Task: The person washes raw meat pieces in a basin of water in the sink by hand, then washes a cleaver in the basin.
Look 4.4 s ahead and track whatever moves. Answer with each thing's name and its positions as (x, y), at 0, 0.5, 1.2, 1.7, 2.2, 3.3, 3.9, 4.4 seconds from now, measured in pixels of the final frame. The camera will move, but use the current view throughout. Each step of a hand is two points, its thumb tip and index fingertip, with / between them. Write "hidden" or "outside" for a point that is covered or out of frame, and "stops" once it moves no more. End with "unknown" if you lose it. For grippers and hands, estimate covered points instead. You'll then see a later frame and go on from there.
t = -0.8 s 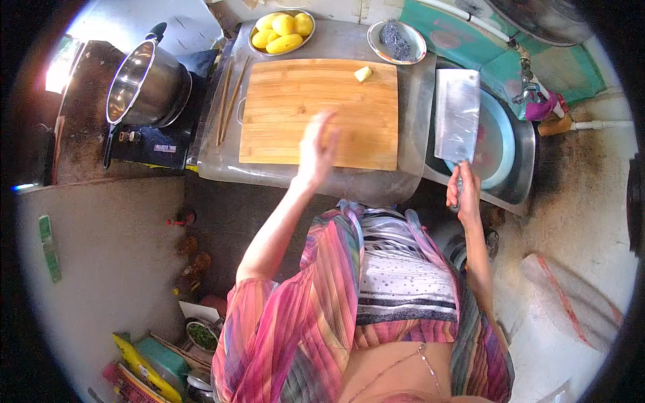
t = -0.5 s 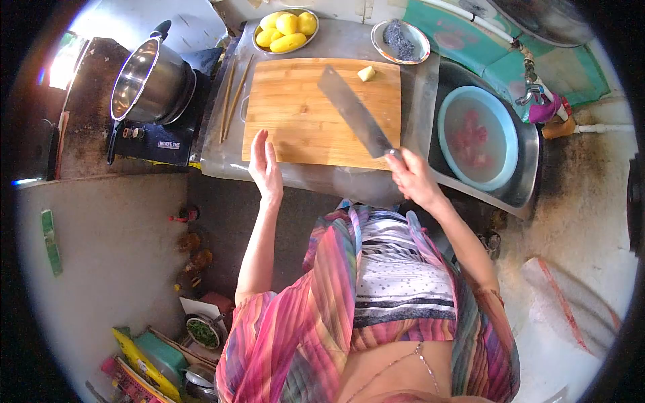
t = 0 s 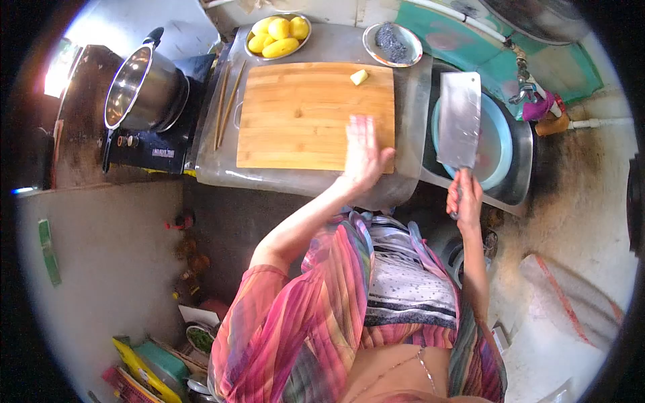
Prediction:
steel cleaver: (460, 125) (521, 190) (501, 149) (489, 145) (494, 144) (484, 136) (506, 162) (393, 118)
left hand: (390, 149)/(370, 119) (468, 146)/(463, 123) (341, 124)/(318, 102) (459, 145)/(455, 130) (504, 198)/(516, 169) (497, 177)/(517, 156) (442, 145)/(443, 138) (472, 167)/(472, 140)
right hand: (465, 171)/(456, 181) (516, 221)/(508, 228) (505, 178)/(499, 187) (494, 176)/(486, 186) (510, 177)/(495, 181) (498, 176)/(504, 174) (515, 195)/(514, 193) (432, 154)/(434, 139)

